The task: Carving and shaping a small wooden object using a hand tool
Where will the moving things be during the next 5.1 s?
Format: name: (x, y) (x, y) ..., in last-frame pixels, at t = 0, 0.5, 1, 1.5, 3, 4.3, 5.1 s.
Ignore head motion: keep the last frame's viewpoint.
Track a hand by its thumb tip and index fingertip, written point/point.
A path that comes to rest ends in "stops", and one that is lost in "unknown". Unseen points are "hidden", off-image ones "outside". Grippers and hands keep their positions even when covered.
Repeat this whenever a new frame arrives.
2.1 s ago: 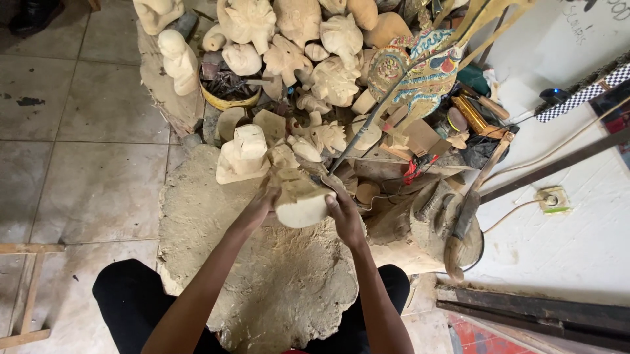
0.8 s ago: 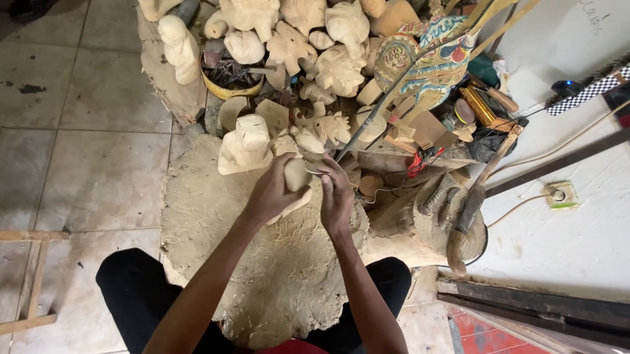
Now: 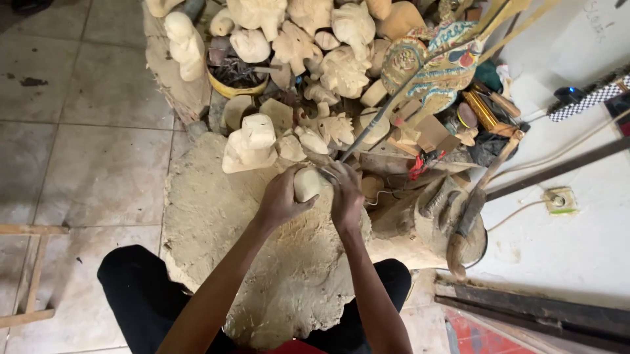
small piece of sandpaper: (326, 172) (323, 175) (305, 181) (315, 183) (324, 171) (314, 158) (325, 162)
left hand: (316, 201)/(306, 166) (317, 203)/(304, 168) (318, 205)/(306, 167) (318, 209)/(310, 172) (315, 192)/(298, 146) (320, 196)/(303, 150) (320, 202)/(316, 157)
right hand: (330, 177)/(325, 169) (319, 189)/(314, 181) (307, 189)/(299, 184) (313, 187)/(306, 184) (325, 179)/(319, 167) (315, 171)/(307, 162) (321, 170)/(316, 164)

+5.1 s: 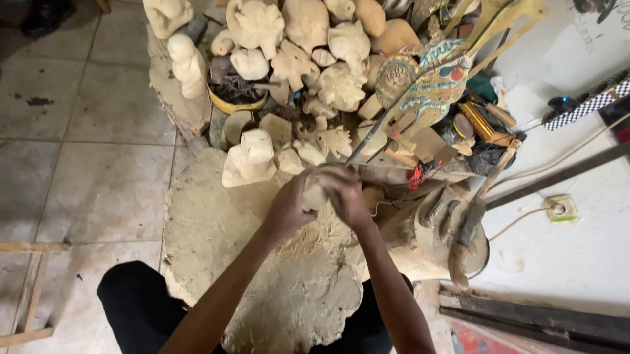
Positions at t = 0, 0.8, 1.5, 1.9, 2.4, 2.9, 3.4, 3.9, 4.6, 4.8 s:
pale carved wooden figurine: (311, 198) (299, 192) (296, 194) (297, 196) (298, 199) (299, 193) stops
left hand: (317, 215)/(311, 170) (299, 210)/(298, 171) (307, 211)/(293, 174) (307, 213)/(291, 178) (306, 217)/(294, 179) (308, 211)/(294, 175) (310, 209)/(297, 172) (314, 202)/(297, 167) (307, 207)/(298, 162) (311, 203)/(296, 165)
right hand: (316, 182)/(312, 177) (332, 181)/(323, 172) (315, 182)/(306, 177) (320, 182)/(313, 175) (317, 189)/(310, 182) (320, 190)/(314, 181) (326, 190)/(323, 180) (326, 187)/(320, 178) (318, 186)/(315, 179) (313, 184)/(306, 178)

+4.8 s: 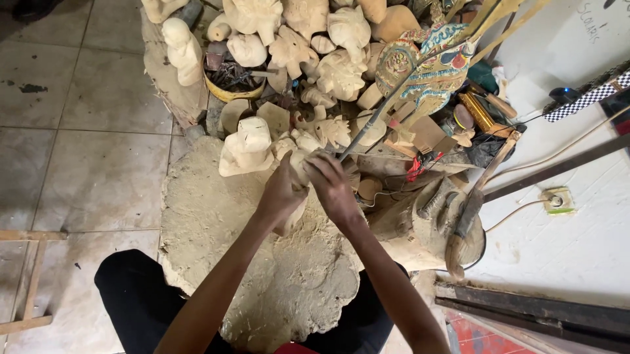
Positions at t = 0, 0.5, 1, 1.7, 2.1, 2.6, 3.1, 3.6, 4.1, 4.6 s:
small piece of sandpaper: (312, 160) (313, 163) (311, 170) (310, 163) (311, 168) (308, 173) (314, 159) (303, 171) (317, 162) (319, 160)
left hand: (309, 193)/(294, 154) (312, 195)/(296, 153) (305, 200)/(297, 152) (309, 203)/(297, 154) stops
right hand: (310, 174)/(304, 167) (316, 172)/(311, 166) (308, 182)/(301, 177) (311, 170)/(305, 164) (314, 178)/(309, 172) (305, 188)/(299, 183) (312, 176)/(307, 173) (298, 190)/(296, 182) (313, 177)/(308, 171) (312, 175)/(307, 172)

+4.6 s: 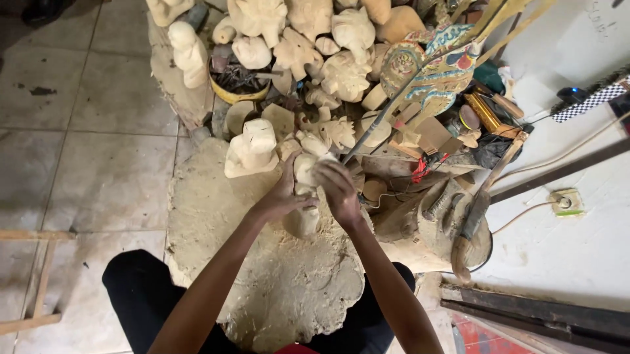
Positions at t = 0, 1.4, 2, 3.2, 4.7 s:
small piece of sandpaper: (324, 161) (331, 177) (315, 169) (321, 210) (321, 210)
black corded rotary carving tool: (355, 195) (355, 195) (355, 195) (334, 180) (333, 182)
left hand: (318, 206)/(302, 155) (320, 213)/(301, 158) (317, 207)/(295, 151) (306, 194)/(290, 144) (306, 195)/(297, 144)
right hand: (316, 177)/(312, 174) (320, 191)/(316, 189) (308, 187)/(304, 184) (336, 190)/(344, 179) (331, 205)/(339, 177)

